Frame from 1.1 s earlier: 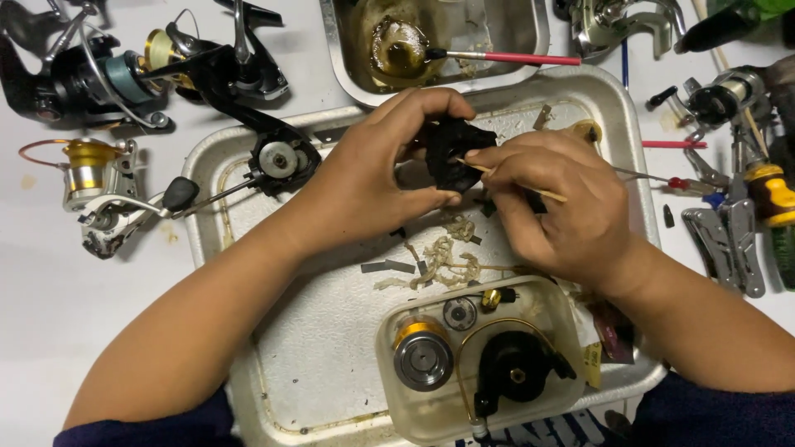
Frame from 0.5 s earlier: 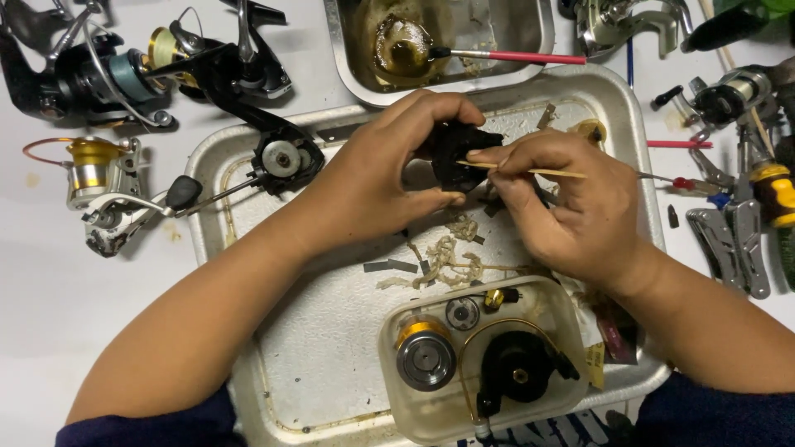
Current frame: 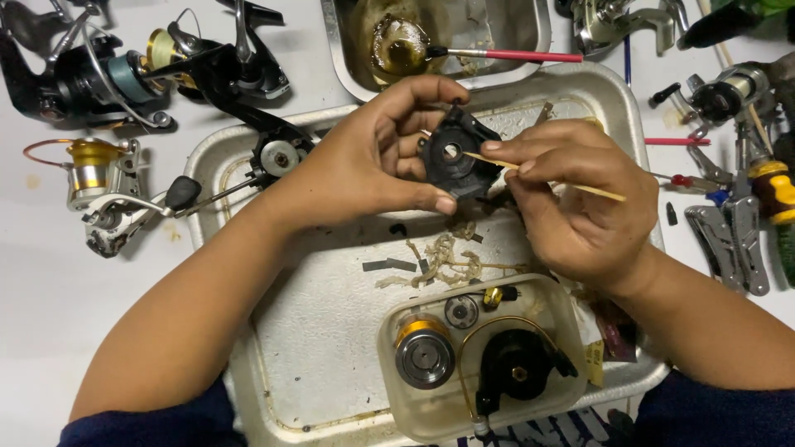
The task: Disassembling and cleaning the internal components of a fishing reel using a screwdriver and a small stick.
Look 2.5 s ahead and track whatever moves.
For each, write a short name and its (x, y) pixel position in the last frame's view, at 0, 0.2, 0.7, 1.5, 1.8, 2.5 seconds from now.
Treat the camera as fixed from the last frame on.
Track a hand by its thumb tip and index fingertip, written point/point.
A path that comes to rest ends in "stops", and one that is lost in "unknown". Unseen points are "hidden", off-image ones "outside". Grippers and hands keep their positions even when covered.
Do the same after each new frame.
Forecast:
black plastic reel side cover: (462, 155) (462, 156) (468, 164) (467, 165) (455, 165) (454, 183)
thin wooden stick: (544, 175) (542, 184) (544, 177) (537, 182) (526, 183) (536, 195)
left hand: (454, 211)/(465, 102) (447, 207)/(477, 97) (436, 184)/(471, 96) (428, 151)/(476, 124) (426, 139)/(480, 132) (433, 138)/(491, 151)
right hand: (514, 174)/(527, 171) (514, 182)/(528, 179) (513, 177)/(533, 172) (501, 178)/(520, 173) (496, 178)/(510, 172) (504, 191)/(517, 185)

